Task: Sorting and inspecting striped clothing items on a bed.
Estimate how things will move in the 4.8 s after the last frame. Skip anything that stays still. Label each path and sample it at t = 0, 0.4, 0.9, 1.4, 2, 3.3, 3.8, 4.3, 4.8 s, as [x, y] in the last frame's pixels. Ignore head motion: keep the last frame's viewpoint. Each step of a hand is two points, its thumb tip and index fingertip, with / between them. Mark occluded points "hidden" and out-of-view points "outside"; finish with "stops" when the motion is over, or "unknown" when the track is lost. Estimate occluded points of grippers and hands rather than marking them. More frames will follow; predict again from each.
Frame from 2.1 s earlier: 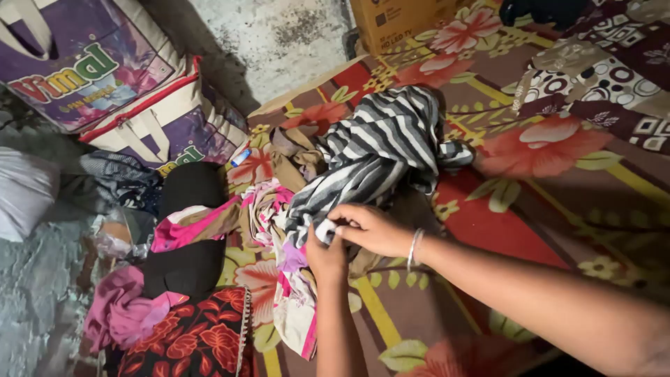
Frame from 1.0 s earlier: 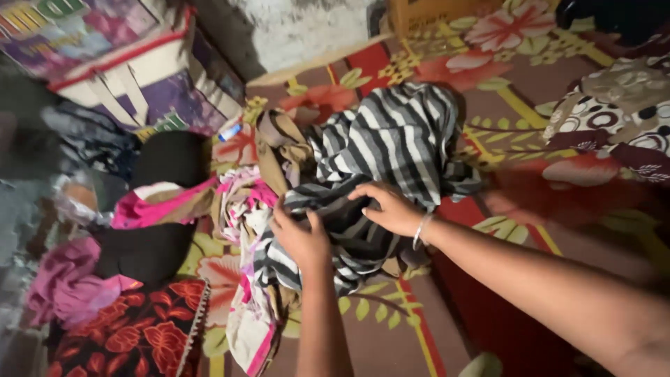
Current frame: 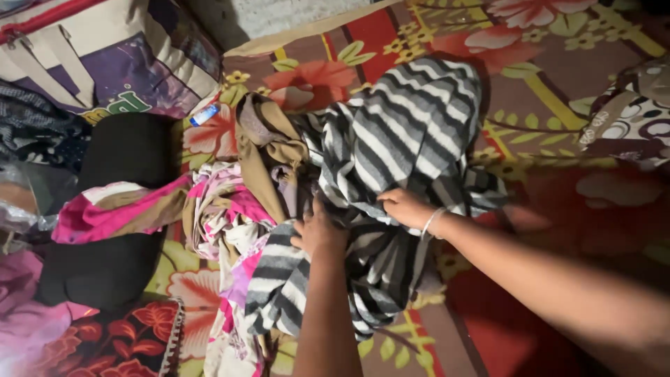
grey, black and white striped garment: [377, 191] [378, 190] [399, 209] [392, 209] [386, 199] [395, 248] [404, 275] [407, 270] [427, 309]
left hand: [351, 228]/[315, 193] [354, 238]/[339, 226] [382, 266]/[382, 254] [367, 277]/[338, 262] [382, 260]/[340, 221] [327, 254]/[324, 236] [363, 270]/[342, 264] [350, 259]/[337, 246] [369, 291]/[303, 272]
right hand: [385, 203]/[378, 201] [399, 241]/[398, 245] [413, 263]/[377, 238] [408, 257]/[400, 252] [398, 238]/[376, 219] [401, 263]/[392, 248] [404, 265]/[392, 244] [418, 256]/[412, 239] [434, 305]/[406, 243]

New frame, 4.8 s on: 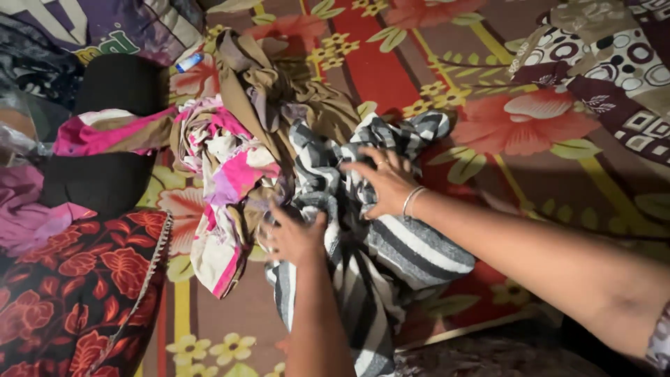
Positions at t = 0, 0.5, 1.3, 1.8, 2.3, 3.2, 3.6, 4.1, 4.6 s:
grey, black and white striped garment: [361, 220] [383, 263] [402, 272] [424, 270] stops
tan garment with lilac trim: [288, 105] [288, 105] [288, 105] [288, 105] [304, 86] [253, 51] [257, 46] [260, 51] [255, 49]
pink, white and tan scarf: [218, 157] [218, 157] [218, 157] [218, 157] [255, 152] [227, 120] [223, 106] [214, 102] [209, 90]
left hand: [322, 217]/[268, 199] [340, 227]/[310, 200] [377, 228]/[371, 211] [349, 203]/[349, 196] [339, 193]/[286, 171] [294, 158]/[277, 132] [272, 130]/[263, 112] [249, 107]/[247, 101] [269, 118]/[249, 104]
right hand: [369, 219]/[347, 171] [395, 255]/[398, 232] [370, 208]/[372, 205] [367, 204]/[367, 192] [362, 201]/[364, 150] [320, 153]/[309, 139] [297, 128]/[290, 121] [277, 107]/[270, 101] [287, 131]/[278, 113]

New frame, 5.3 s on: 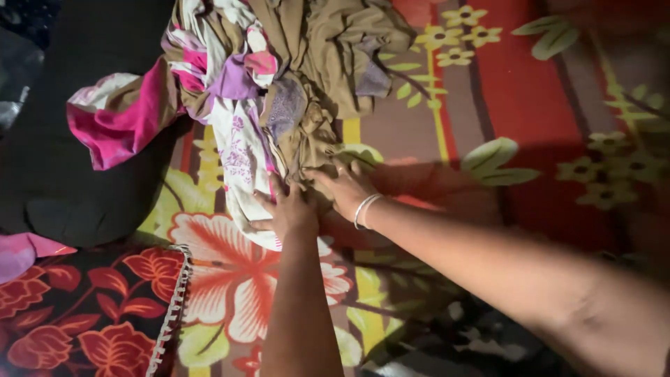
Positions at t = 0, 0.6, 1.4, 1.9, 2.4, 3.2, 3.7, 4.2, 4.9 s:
grey, black and white striped garment: [461, 343] [461, 343] [461, 343] [461, 343] [501, 372] [511, 366] [396, 253] [368, 231] [390, 250]
tan garment with lilac trim: [319, 73] [332, 19] [360, 14] hidden hidden hidden hidden hidden hidden
pink, white and tan scarf: [215, 84] [224, 85] [232, 93] [184, 115] stops
left hand: [317, 197]/[295, 168] [295, 150]/[285, 120] [287, 145]/[272, 117] [369, 215]/[347, 190] [488, 352]/[456, 317] outside/[486, 376] [388, 335]/[318, 287] [392, 323]/[363, 292] outside
right hand: [338, 208]/[308, 173] [338, 143]/[326, 100] [342, 145]/[323, 112] [405, 256]/[391, 225] outside/[510, 368] outside [480, 356]/[451, 317] [473, 352]/[442, 315] outside

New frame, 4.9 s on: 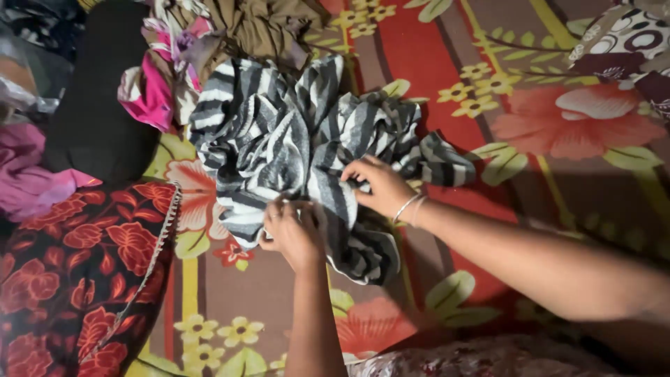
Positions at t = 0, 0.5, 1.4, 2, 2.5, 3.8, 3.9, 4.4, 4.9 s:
left hand: [305, 207]/[303, 205] [318, 196]/[309, 186] [300, 165]/[300, 176] [301, 190]/[286, 195] [322, 194]/[323, 181] [270, 204]/[274, 195] [275, 205]/[272, 191] [324, 204]/[317, 176] [340, 197]/[325, 193]
right hand: [354, 191]/[347, 179] [341, 182]/[338, 171] [337, 168]/[323, 151] [352, 174]/[350, 162] [355, 192]/[348, 175] [389, 198]/[377, 174] [386, 183]/[377, 163] [358, 203]/[356, 172] [355, 200]/[353, 178]

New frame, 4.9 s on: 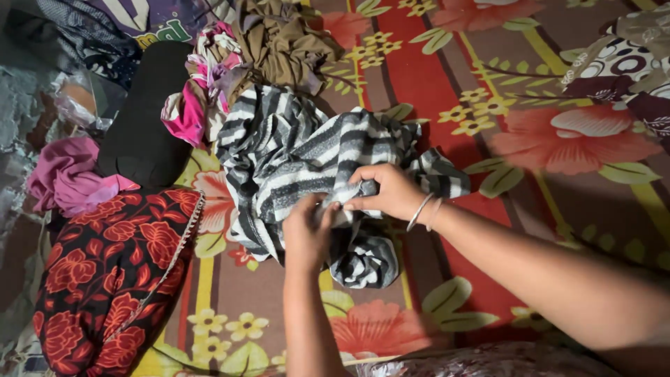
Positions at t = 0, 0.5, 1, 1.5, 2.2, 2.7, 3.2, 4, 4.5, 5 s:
left hand: [335, 205]/[324, 202] [347, 205]/[332, 200] [316, 215]/[304, 218] [354, 202]/[341, 201] [347, 208]/[342, 210] [341, 207]/[328, 207] [327, 202]/[318, 205] [339, 205]/[329, 207] [327, 203]/[319, 209] [354, 218]/[340, 202]
right hand: [348, 208]/[348, 190] [368, 189]/[367, 178] [398, 155]/[401, 140] [367, 200]/[365, 190] [362, 214]/[349, 170] [383, 184]/[373, 177] [390, 184]/[374, 146] [405, 172]/[392, 165] [403, 182]/[389, 147] [388, 181]/[389, 170]

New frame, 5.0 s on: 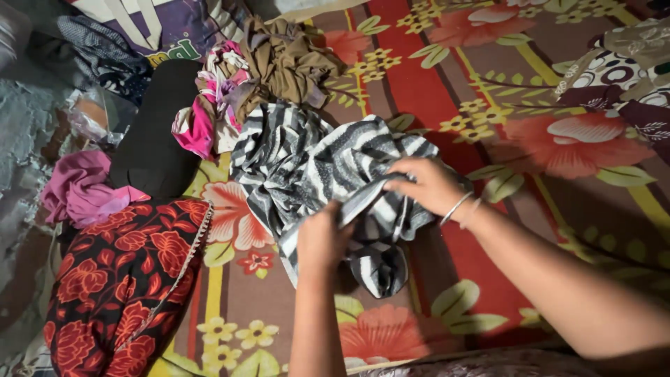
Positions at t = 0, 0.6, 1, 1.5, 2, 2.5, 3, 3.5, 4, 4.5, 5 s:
grey, black and white striped garment: [330, 188] [331, 188] [336, 188] [338, 192] [342, 200] [340, 209] [339, 205] [322, 149] [325, 152] [334, 142] [339, 146]
left hand: [353, 225]/[340, 210] [339, 230]/[331, 206] [359, 224]/[349, 204] [325, 235]/[314, 216] [331, 203]/[318, 178] [347, 212]/[328, 171] [349, 202]/[337, 190] [320, 173]/[290, 159] [342, 202]/[326, 191] [377, 193]/[365, 180] [390, 200]/[383, 180]
right hand: [386, 188]/[387, 178] [387, 191]/[374, 158] [380, 206]/[372, 199] [404, 181]/[397, 175] [372, 193]/[383, 148] [374, 207]/[388, 154] [372, 187]/[377, 173] [345, 150]/[330, 105] [381, 202]/[388, 195] [420, 198]/[410, 154] [414, 188]/[401, 175]

